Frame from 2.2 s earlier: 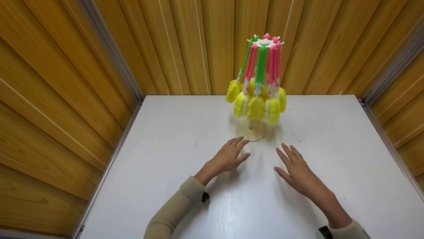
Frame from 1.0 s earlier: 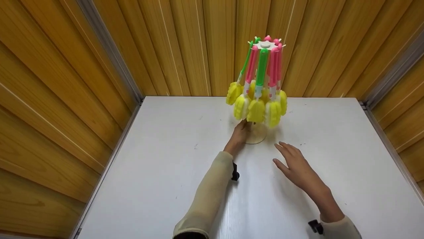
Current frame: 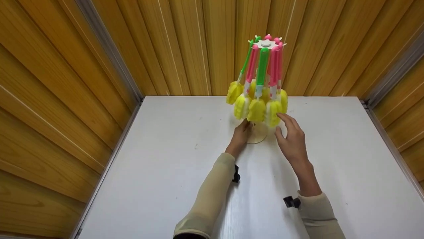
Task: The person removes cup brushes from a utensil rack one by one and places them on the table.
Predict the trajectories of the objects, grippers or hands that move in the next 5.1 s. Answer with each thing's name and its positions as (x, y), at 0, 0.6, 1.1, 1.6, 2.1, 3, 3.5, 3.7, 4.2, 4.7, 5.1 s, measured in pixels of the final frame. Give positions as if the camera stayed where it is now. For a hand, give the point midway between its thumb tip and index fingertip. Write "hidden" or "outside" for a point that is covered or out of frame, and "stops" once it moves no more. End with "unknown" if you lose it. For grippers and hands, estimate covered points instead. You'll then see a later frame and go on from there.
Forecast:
pink-handled yellow sponge brush: (274, 90) (274, 90) (273, 91) (274, 90) (277, 91) (279, 94) (291, 104) (295, 110) (301, 127) (299, 129) (295, 128)
right hand: (281, 122) (282, 103) (276, 93) (276, 92) (279, 93) (281, 96) (292, 107) (297, 112) (304, 129) (302, 131) (299, 129)

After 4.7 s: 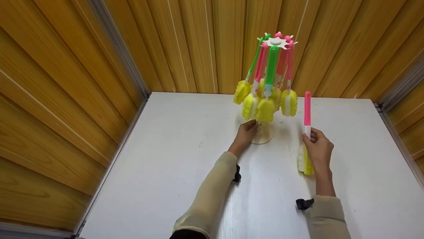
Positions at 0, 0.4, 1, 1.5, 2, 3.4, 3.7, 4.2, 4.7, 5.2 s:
pink-handled yellow sponge brush: (307, 131) (303, 130) (297, 132) (291, 133) stops
right hand: (310, 133) (307, 131) (301, 133) (296, 134) (293, 132) (305, 113) (302, 101) (295, 87) (290, 82) (291, 84)

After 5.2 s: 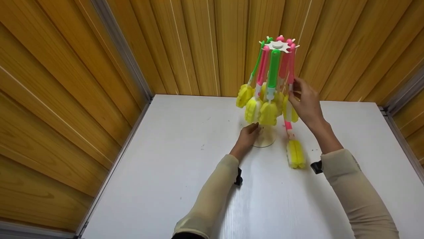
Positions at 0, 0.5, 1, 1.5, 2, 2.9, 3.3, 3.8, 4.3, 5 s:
pink-handled yellow sponge brush: (291, 88) (292, 89) (296, 90) (294, 93) (293, 93) (299, 92) (302, 95) (306, 105) (309, 111) (312, 117)
right hand: (293, 87) (294, 90) (298, 91) (297, 94) (296, 95) (302, 94) (305, 96) (309, 106) (312, 111) (316, 117)

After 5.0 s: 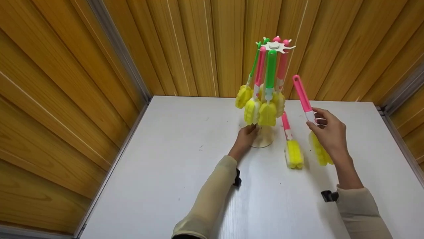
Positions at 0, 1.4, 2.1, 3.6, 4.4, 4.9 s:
pink-handled yellow sponge brush: (310, 117) (316, 125) (315, 128) (302, 134) stops
right hand: (314, 117) (321, 126) (320, 129) (308, 134) stops

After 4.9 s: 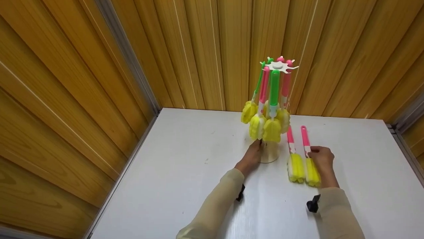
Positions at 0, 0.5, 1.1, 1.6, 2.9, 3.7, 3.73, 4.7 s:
pink-handled yellow sponge brush: (284, 100) (284, 100) (284, 100) (284, 100) (285, 102) (289, 101) (290, 101) (294, 100)
right hand: (314, 152) (314, 152) (315, 143) (302, 110) (288, 100) (292, 98) (292, 98) (297, 97)

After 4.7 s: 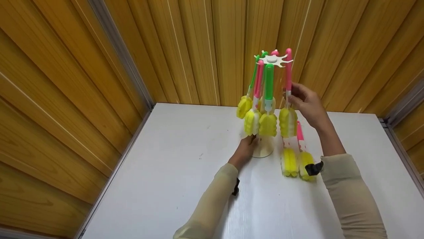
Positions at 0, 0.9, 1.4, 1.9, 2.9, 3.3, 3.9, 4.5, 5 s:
pink-handled yellow sponge brush: (288, 95) (296, 103) (298, 112) (302, 115) (307, 122) (309, 123) (313, 125) (321, 131) (323, 139)
right hand: (291, 92) (298, 100) (300, 109) (305, 113) (309, 119) (312, 120) (318, 122) (325, 127) (328, 136)

